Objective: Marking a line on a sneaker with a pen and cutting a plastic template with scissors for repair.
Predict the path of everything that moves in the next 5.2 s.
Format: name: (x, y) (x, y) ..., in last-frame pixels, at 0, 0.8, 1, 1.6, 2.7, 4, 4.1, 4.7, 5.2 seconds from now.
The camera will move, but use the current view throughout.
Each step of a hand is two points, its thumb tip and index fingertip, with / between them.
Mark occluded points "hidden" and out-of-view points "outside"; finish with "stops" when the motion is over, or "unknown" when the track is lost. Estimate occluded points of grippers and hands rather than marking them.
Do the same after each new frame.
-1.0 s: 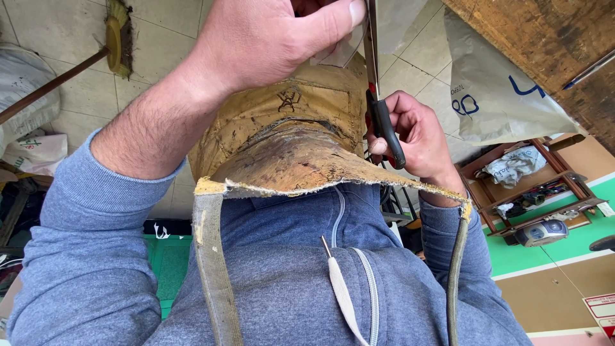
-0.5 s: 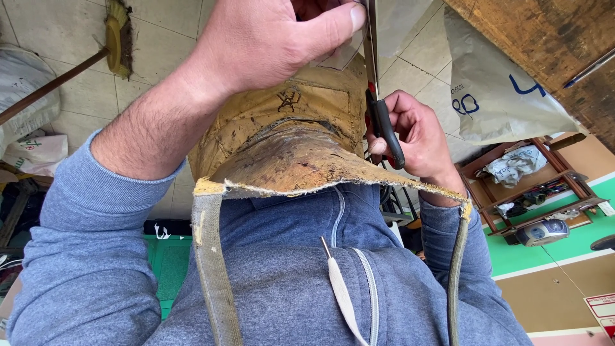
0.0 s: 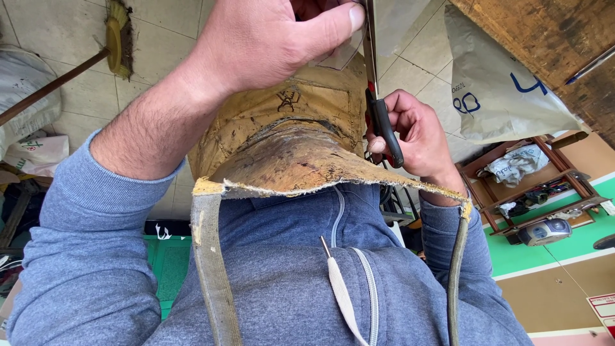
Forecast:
scissors with black and red handles: (372, 84) (372, 82) (375, 84) (419, 42) hidden hidden hidden hidden hidden
clear plastic template: (357, 36) (359, 42) (362, 45) outside hidden hidden hidden hidden hidden
left hand: (350, 11)/(311, 30) (358, 24)/(336, 39) (364, 26)/(334, 42) outside unknown
right hand: (368, 146)/(380, 122) (369, 144)/(379, 119) (369, 146)/(380, 121) (391, 124)/(416, 94) unknown

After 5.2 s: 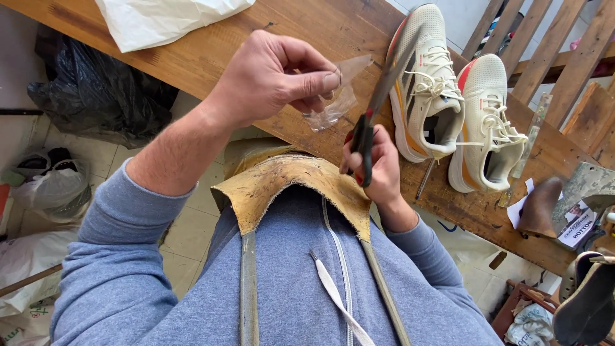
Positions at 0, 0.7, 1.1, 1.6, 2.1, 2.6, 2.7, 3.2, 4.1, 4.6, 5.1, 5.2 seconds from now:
scissors with black and red handles: (374, 104) (344, 128) (342, 127) stops
clear plastic template: (336, 92) (334, 97) (332, 98) (331, 97) (330, 96) (329, 94) (329, 94) (329, 94) (329, 95) (329, 97) stops
left hand: (338, 82)/(336, 79) (337, 87)/(329, 90) (336, 89)/(326, 92) (335, 89)/(324, 94) (333, 88)/(323, 91) (331, 86)/(321, 88) (331, 86)/(321, 88) (332, 85)/(320, 88) (331, 86)/(322, 88) stops
right hand: (347, 154)/(356, 141) (337, 179)/(347, 161) (338, 178)/(347, 160) (337, 177)/(346, 159) (336, 176)/(345, 158) stops

